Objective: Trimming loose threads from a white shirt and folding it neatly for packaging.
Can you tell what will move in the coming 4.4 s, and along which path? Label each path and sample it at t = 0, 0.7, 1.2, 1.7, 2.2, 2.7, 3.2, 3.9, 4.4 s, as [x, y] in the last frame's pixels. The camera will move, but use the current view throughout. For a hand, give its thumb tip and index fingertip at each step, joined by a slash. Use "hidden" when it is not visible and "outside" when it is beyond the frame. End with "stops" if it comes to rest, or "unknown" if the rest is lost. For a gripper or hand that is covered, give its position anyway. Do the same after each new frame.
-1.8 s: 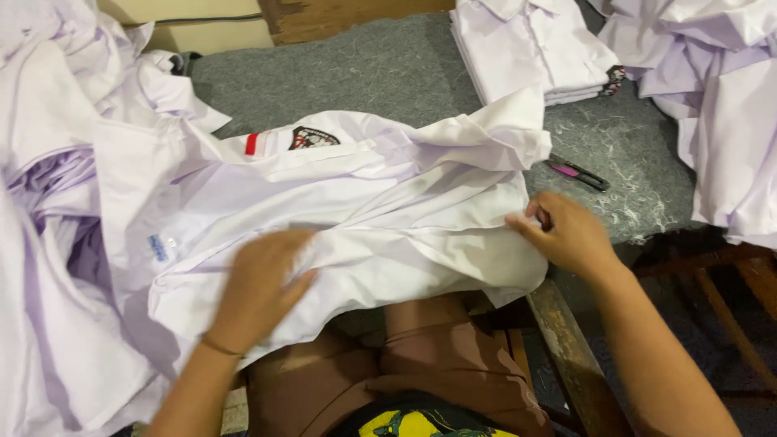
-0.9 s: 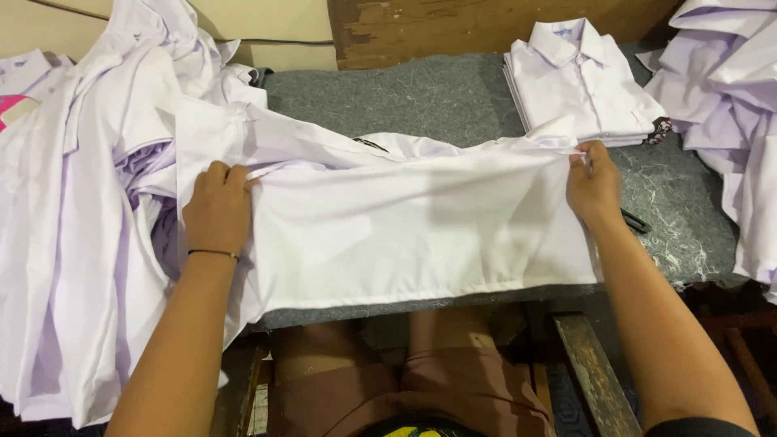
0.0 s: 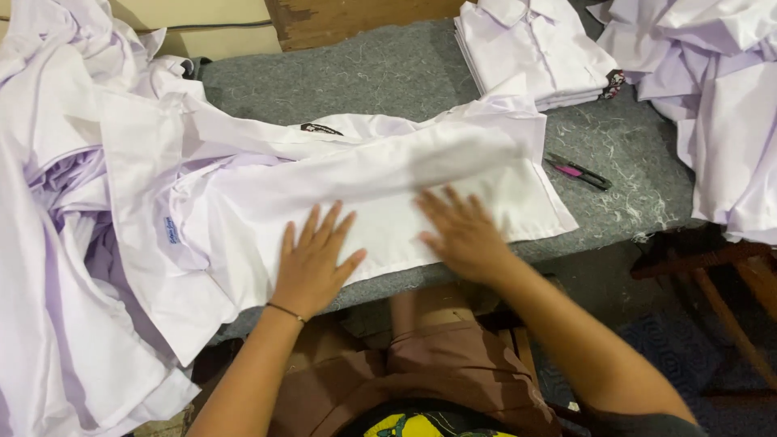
left hand: [365, 252]/[352, 215] [331, 252]/[319, 219] [328, 253]/[318, 222] [324, 254]/[318, 220] [328, 255]/[317, 225] [337, 288]/[336, 276] [331, 288]/[325, 280] [323, 287]/[312, 291] [335, 279]/[327, 240]
right hand: [421, 237]/[414, 200] [436, 257]/[430, 217] [480, 258]/[471, 248] [504, 294]/[507, 294] [480, 263]/[478, 250] [489, 240]/[485, 239] [487, 233]/[489, 235] [482, 242]/[493, 245] [454, 253]/[439, 217]

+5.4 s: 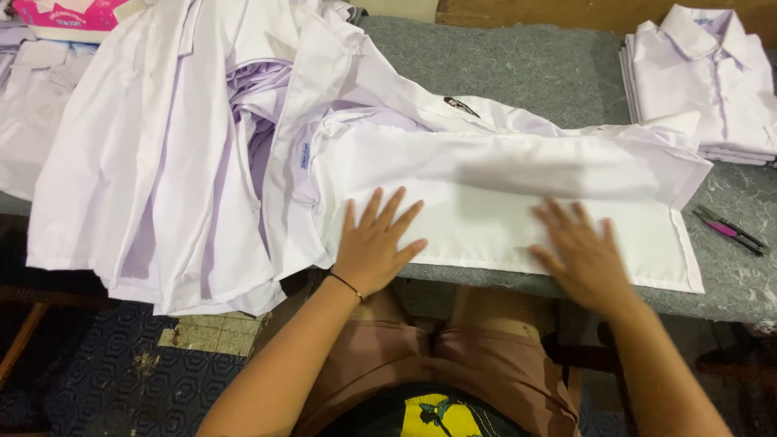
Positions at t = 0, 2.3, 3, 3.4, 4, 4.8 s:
black and pink thread snips: [731, 231] [675, 213] [322, 243] [319, 246] [387, 235] [767, 215]
left hand: [424, 242]/[419, 201] [304, 233]/[311, 237] [301, 230]/[306, 235] [302, 232]/[307, 235] [301, 232]/[307, 231] [641, 250]/[633, 252]
right hand: [531, 249]/[533, 207] [639, 222]/[652, 208] [337, 251]/[330, 233] [335, 249]/[330, 238] [406, 239]/[401, 224] [729, 221]/[747, 215]

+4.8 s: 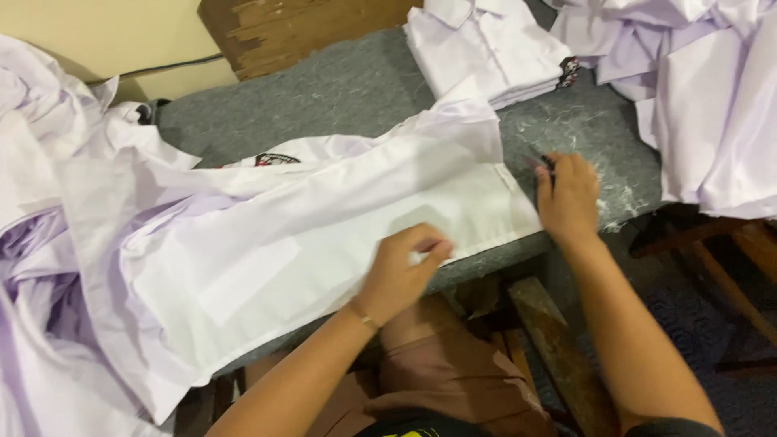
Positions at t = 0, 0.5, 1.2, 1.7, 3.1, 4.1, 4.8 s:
black and pink thread snips: [545, 164] [566, 191] stops
left hand: [452, 243]/[449, 246] [438, 272]/[430, 223] [356, 304]/[356, 265] [401, 285]/[407, 258] [394, 286]/[400, 263] [383, 294]/[389, 271] [204, 378]/[213, 344]
right hand: [540, 170]/[551, 159] [499, 211]/[505, 189] [533, 189]/[534, 206] [496, 169]/[509, 167] [502, 171]/[506, 164] [495, 192]/[497, 164] [478, 258]/[462, 249]

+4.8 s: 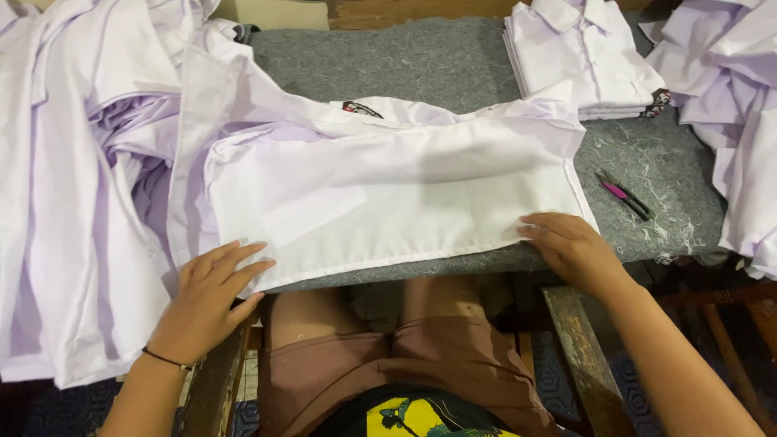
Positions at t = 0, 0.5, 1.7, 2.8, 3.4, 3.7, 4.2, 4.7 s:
white shirt with crest badge: [376, 188] [388, 195] [409, 219] [401, 222] [395, 233] [400, 229] [404, 227] [393, 224]
left hand: [257, 297]/[272, 266] [189, 315]/[232, 277] [205, 166]/[189, 168] [260, 312]/[254, 330] [293, 322]/[281, 331] [327, 250]/[314, 224] [279, 222]/[289, 218] [323, 222]/[319, 214]
right hand: [534, 243]/[521, 231] [641, 231]/[641, 227] [622, 148]/[636, 162] [605, 248]/[624, 267] [622, 231]/[635, 231] [548, 227]/[553, 218] [593, 199]/[594, 193] [612, 194]/[613, 187]

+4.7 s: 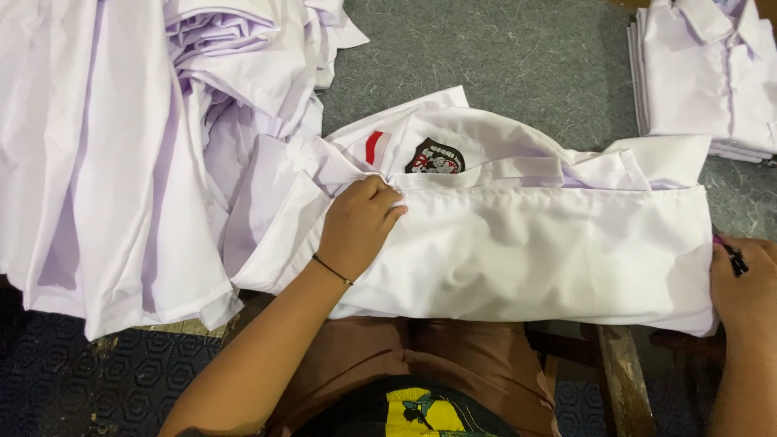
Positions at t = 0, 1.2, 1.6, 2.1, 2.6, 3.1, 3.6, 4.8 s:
white shirt with crest badge: [474, 227] [500, 232] [512, 223] [489, 210] [490, 209] [494, 206] [501, 214] [508, 217]
black and pink thread snips: [731, 254] [638, 202] [460, 184] [428, 184] [426, 185] [446, 171] [500, 141] [506, 143]
left hand: [402, 208]/[399, 198] [417, 192]/[410, 193] [406, 181]/[399, 187] [400, 180]/[397, 189] [400, 179]/[400, 188] [386, 169]/[389, 181] [355, 81]/[349, 52] [332, 52]/[338, 65]
right hand: [720, 248]/[723, 240] [636, 215]/[629, 199] [455, 193]/[454, 173] [430, 191]/[431, 176] [428, 190]/[430, 178] [443, 177]/[447, 163] [499, 147]/[495, 133] [507, 145]/[499, 135]

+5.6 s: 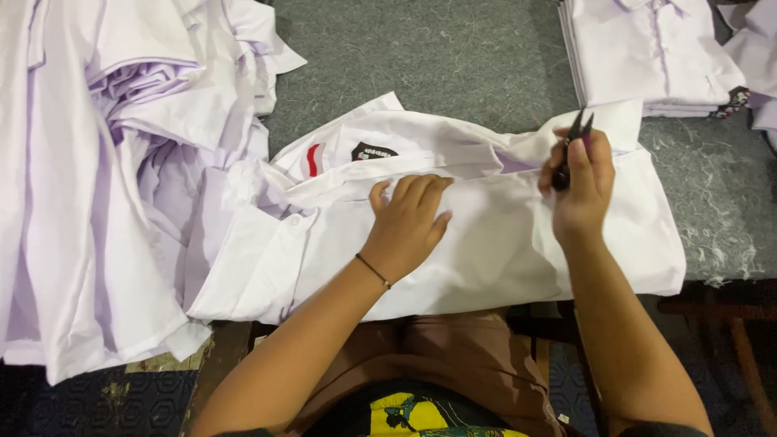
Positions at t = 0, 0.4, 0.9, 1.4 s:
black and pink thread snips: [573, 146] [668, 167] [658, 172] [636, 178]
left hand: [449, 213]/[449, 183] [492, 199]/[492, 174] [473, 208]/[483, 185] [409, 286]/[413, 244]
right hand: [578, 140]/[560, 133] [647, 159]/[642, 166] [616, 180]/[649, 172] [623, 177]/[636, 180]

